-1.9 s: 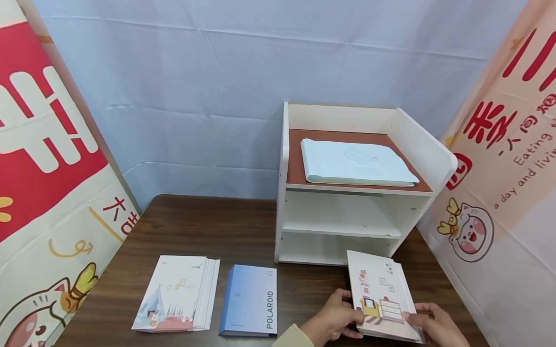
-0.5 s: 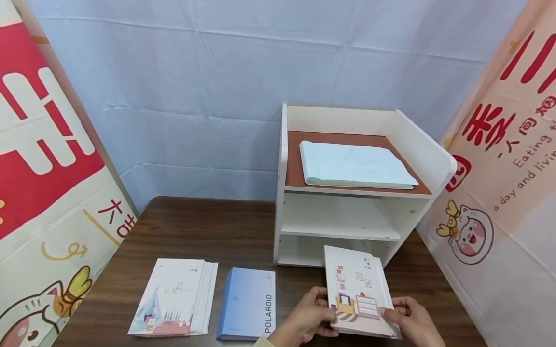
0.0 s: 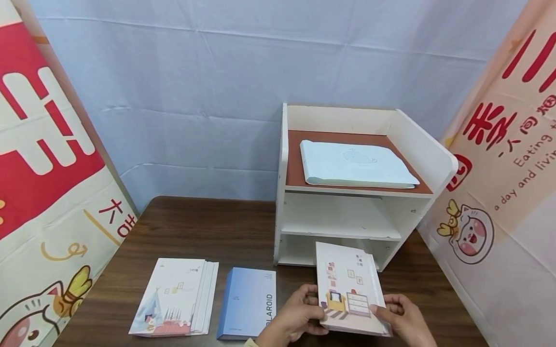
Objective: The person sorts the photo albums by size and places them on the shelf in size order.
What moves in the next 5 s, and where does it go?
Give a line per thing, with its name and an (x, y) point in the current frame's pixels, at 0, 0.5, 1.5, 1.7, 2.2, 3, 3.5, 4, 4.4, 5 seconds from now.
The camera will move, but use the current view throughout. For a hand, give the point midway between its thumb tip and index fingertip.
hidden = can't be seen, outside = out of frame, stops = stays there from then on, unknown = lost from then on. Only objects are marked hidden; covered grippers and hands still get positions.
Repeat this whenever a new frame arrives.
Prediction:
stack of photo albums with yellow armchair cover: (349, 288) (341, 284) (334, 275) (332, 273) (325, 261) (319, 244) (316, 232) (314, 226) (313, 221) (312, 217)
left hand: (329, 303) (321, 300) (312, 291) (310, 290) (305, 278) (299, 262) (295, 251) (293, 243) (293, 237) (293, 232)
right hand: (383, 302) (377, 298) (369, 289) (368, 287) (364, 283) (358, 266) (356, 258) (349, 249) (347, 242) (346, 237)

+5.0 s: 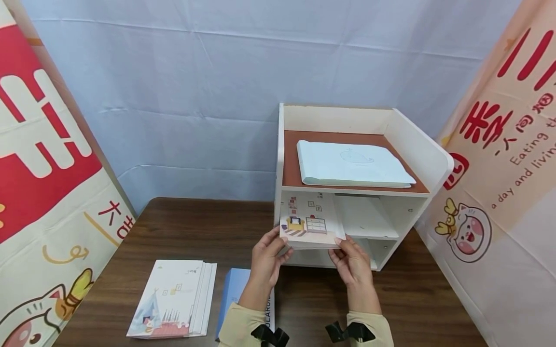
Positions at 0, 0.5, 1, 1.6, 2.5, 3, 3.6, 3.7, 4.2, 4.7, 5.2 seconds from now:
left hand: (291, 232) (289, 228) (289, 227) (290, 228) (292, 245) (288, 252) (282, 265) (281, 267) (270, 273) (258, 281) (249, 286)
right hand: (344, 236) (343, 234) (342, 234) (341, 238) (327, 255) (319, 258) (301, 269) (300, 270) (287, 278) (275, 289) (267, 295)

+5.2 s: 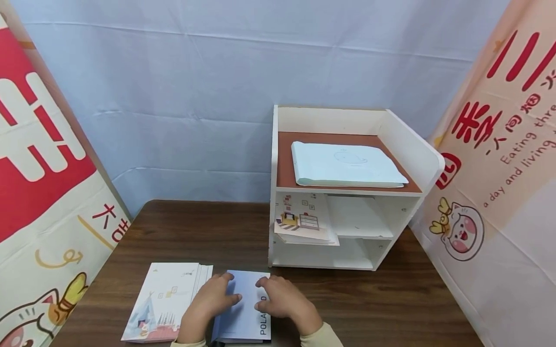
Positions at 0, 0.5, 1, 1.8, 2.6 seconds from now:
left hand: (244, 287) (234, 289) (220, 289) (198, 289) (171, 292)
right hand: (263, 297) (253, 303) (248, 304) (225, 307) (203, 313)

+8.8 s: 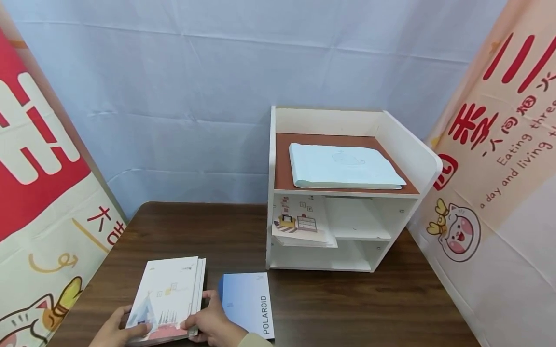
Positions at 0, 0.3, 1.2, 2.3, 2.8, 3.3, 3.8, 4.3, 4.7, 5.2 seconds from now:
stack of photo albums with blue tent cover: (167, 299) (172, 297) (182, 288) (206, 287) (215, 290) (224, 293) (235, 293) (247, 292) (254, 292) (264, 290)
left hand: (150, 316) (156, 314) (165, 305) (188, 306) (195, 311) (206, 312) (216, 312) (229, 310) (237, 309) (248, 306)
right hand: (197, 311) (204, 308) (217, 297) (241, 296) (251, 299) (261, 301) (270, 304) (281, 305) (288, 305) (298, 303)

